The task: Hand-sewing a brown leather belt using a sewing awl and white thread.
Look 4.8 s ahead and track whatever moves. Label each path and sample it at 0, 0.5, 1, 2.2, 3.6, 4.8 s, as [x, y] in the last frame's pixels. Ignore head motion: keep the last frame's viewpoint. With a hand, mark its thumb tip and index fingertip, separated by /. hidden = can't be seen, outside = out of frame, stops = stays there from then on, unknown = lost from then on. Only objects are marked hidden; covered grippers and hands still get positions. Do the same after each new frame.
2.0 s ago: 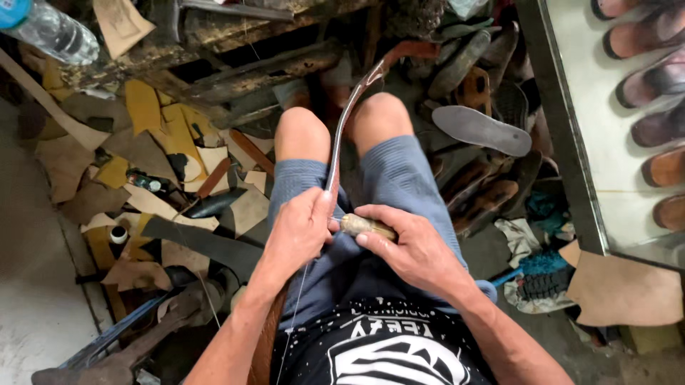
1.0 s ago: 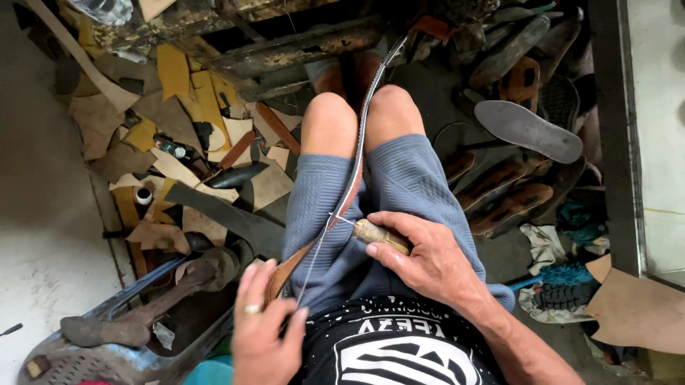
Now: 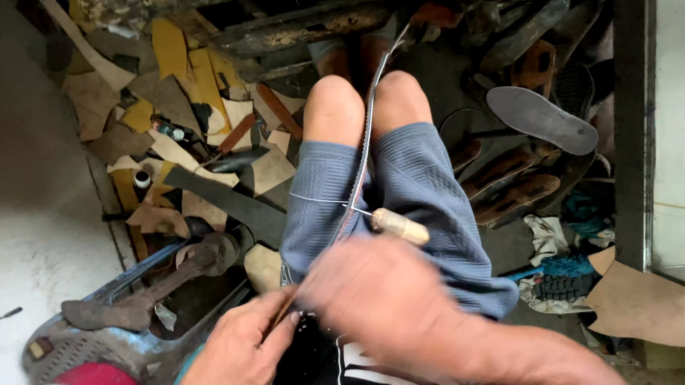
brown leather belt: [352, 201] [368, 202] [358, 198] stops
wooden-handled sewing awl: [397, 225] [397, 225] [397, 225] [392, 210] [397, 210] [402, 213]
white thread: [316, 200] [316, 200] [345, 201] [350, 201] [348, 199] [343, 199]
left hand: [295, 319]/[304, 290] [326, 332]/[342, 322] [341, 215]/[354, 183] [320, 210]/[333, 215] [334, 220]/[338, 203] [326, 215]/[328, 195]

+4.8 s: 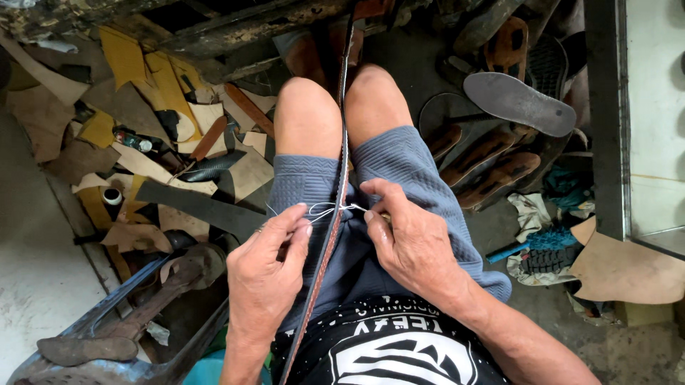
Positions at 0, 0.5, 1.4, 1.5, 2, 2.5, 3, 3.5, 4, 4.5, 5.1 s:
brown leather belt: [339, 203] [340, 203] [339, 203] [340, 201] [335, 211] [338, 211] [339, 211] [330, 211] [323, 209] [328, 214] [329, 214]
wooden-handled sewing awl: [383, 219] [384, 219] [378, 221] [377, 218] [362, 269] [377, 234] [376, 233] [361, 224] [364, 224] [368, 224] [370, 226]
white thread: [320, 211] [320, 211] [319, 208] [321, 208] [326, 233] [329, 216] [328, 218] [317, 217] [312, 217] [273, 215] [271, 214]
left hand: [303, 229]/[303, 208] [301, 227]/[299, 209] [298, 226]/[297, 207] [303, 229]/[301, 208] [303, 242]/[317, 242] [326, 252]/[323, 223] [330, 251]/[335, 222] [323, 246]/[327, 225] [317, 245]/[320, 226] [315, 245]/[319, 221] [315, 245]/[319, 218]
right hand: [377, 215]/[366, 189] [377, 216]/[368, 188] [366, 218]/[357, 192] [367, 214]/[356, 188] [347, 266]/[328, 257] [354, 232]/[347, 220] [354, 228]/[349, 218] [354, 223]/[342, 225] [348, 225]/[335, 219] [349, 240]/[329, 212] [347, 242]/[331, 213]

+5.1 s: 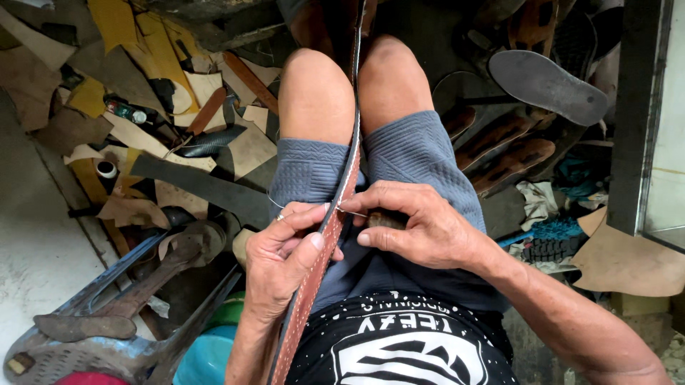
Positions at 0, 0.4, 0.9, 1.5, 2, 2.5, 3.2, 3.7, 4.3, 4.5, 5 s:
brown leather belt: [338, 205] [338, 206] [343, 207] [339, 205] [348, 206] [351, 206] [354, 208] [350, 209] [347, 214] [354, 219] [348, 215]
wooden-handled sewing awl: [383, 221] [384, 221] [387, 222] [380, 215] [389, 218] [387, 223] [388, 230] [399, 230] [395, 234] [394, 235] [390, 239]
white thread: [275, 203] [275, 203] [275, 203] [274, 207] [335, 219] [288, 214] [334, 207] [331, 206] [338, 221] [354, 262] [328, 215]
left hand: [322, 239]/[327, 210] [325, 240]/[327, 211] [329, 244]/[335, 215] [335, 243]/[334, 219] [322, 243]/[333, 232] [331, 225]/[343, 208] [334, 233]/[345, 225] [323, 231]/[329, 226] [319, 236]/[334, 221] [319, 250]/[340, 240] [309, 253]/[316, 233]
right hand: [359, 238]/[341, 206] [359, 235]/[343, 205] [364, 232]/[344, 211] [361, 230]/[347, 210] [367, 232]/[355, 210] [365, 228]/[361, 212] [383, 232]/[364, 204] [377, 231]/[373, 196] [347, 282]/[341, 256] [353, 325]/[339, 299] [361, 243]/[356, 218]

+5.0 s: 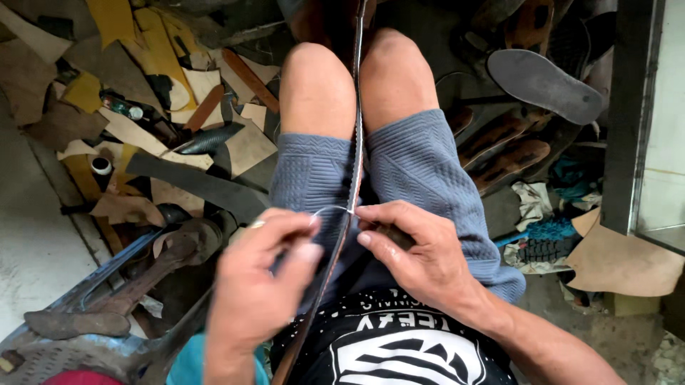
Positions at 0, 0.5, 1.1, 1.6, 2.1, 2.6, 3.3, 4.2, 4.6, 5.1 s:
brown leather belt: [350, 209] [349, 208] [349, 208] [335, 209] [350, 208] [353, 208] [349, 210] stops
wooden-handled sewing awl: [392, 233] [393, 233] [387, 232] [372, 225] [388, 225] [387, 233] [394, 232] [389, 237] [380, 257] [391, 262]
white thread: [331, 209] [335, 207] [332, 206] [322, 211] [321, 200] [333, 206] [333, 204] [332, 205] [335, 220] [322, 255]
left hand: [311, 246]/[318, 226] [337, 247]/[346, 219] [335, 244]/[343, 222] [328, 247]/[331, 227] [330, 229]/[341, 210] [328, 236]/[337, 226] [319, 231]/[327, 225] [318, 231]/[326, 222] [321, 236]/[329, 226] [294, 290]/[300, 301]
right hand: [363, 237]/[358, 212] [365, 236]/[359, 215] [364, 234]/[354, 215] [352, 232]/[343, 213] [363, 233]/[358, 219] [375, 235]/[360, 211] [371, 236]/[370, 198] [368, 241]/[365, 197] [351, 269]/[341, 244] [360, 262]/[352, 242]

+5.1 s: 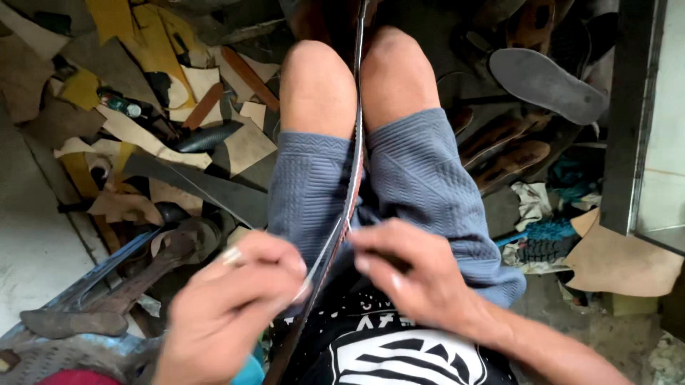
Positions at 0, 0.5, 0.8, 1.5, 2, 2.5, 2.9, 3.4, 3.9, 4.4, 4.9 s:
brown leather belt: [348, 214] [349, 213] [348, 213] [331, 212] [340, 214] [351, 212] [355, 212] [350, 215] [346, 215] stops
wooden-handled sewing awl: [392, 261] [392, 242] [390, 241] [371, 227] [379, 230] [389, 231] [390, 237] [399, 240] [399, 242] [393, 243] [403, 240]
white thread: [321, 255] [327, 207] [326, 206] [315, 205] [318, 220] [323, 196] [330, 203] [336, 208] [330, 212] [328, 213] [324, 214]
left hand: [293, 290]/[299, 301] [341, 258]/[342, 226] [333, 253]/[340, 226] [320, 251]/[325, 226] [303, 252]/[316, 237] [334, 230]/[345, 215] [334, 239]/[345, 228] [321, 227]/[326, 226] [312, 235]/[319, 231] [309, 234]/[315, 230] [306, 248]/[307, 220]
right hand: [360, 261]/[352, 241] [363, 242]/[357, 219] [362, 242]/[356, 220] [351, 233]/[335, 219] [355, 235]/[348, 218] [367, 235]/[360, 225] [371, 237]/[362, 218] [389, 240]/[376, 214] [377, 238]/[374, 203] [369, 244]/[365, 205] [377, 241]/[378, 199]

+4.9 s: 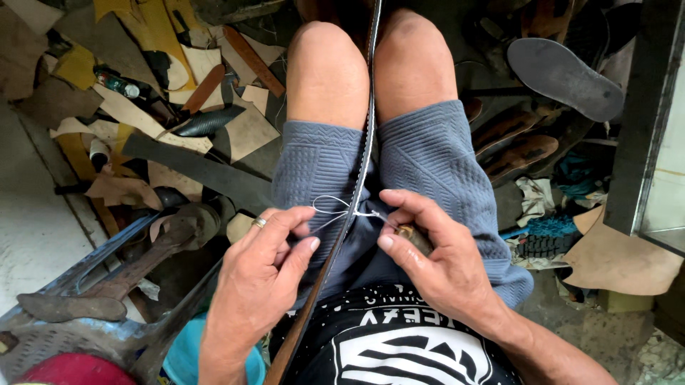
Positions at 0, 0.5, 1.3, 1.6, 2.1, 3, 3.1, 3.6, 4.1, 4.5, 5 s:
brown leather belt: [352, 211] [353, 210] [353, 210] [353, 216] [351, 222] [353, 211] [351, 211] [336, 209] [326, 205] [361, 215] [363, 208]
wooden-handled sewing awl: [412, 237] [406, 246] [399, 233] [397, 240] [393, 253] [394, 241] [393, 240] [379, 229] [365, 218] [403, 232] [395, 230]
white thread: [331, 207] [330, 210] [330, 210] [347, 254] [304, 301] [321, 207] [320, 208] [313, 207] [306, 207] [322, 225] [316, 208]
left hand: [311, 243]/[313, 214] [301, 241]/[303, 217] [307, 244]/[310, 226] [310, 254]/[324, 236] [254, 342]/[270, 344] [341, 252]/[341, 228] [338, 250]/[341, 226] [323, 243]/[328, 221] [317, 241]/[320, 219] [284, 253]/[292, 243] [338, 239]/[354, 213]
right hand: [385, 237]/[387, 194] [383, 248]/[375, 205] [373, 234]/[373, 191] [350, 330]/[334, 308] [367, 258]/[359, 231] [367, 242]/[361, 218] [365, 241]/[358, 220] [361, 230]/[342, 209] [344, 228]/[337, 215] [377, 241]/[377, 214] [376, 235]/[369, 220]

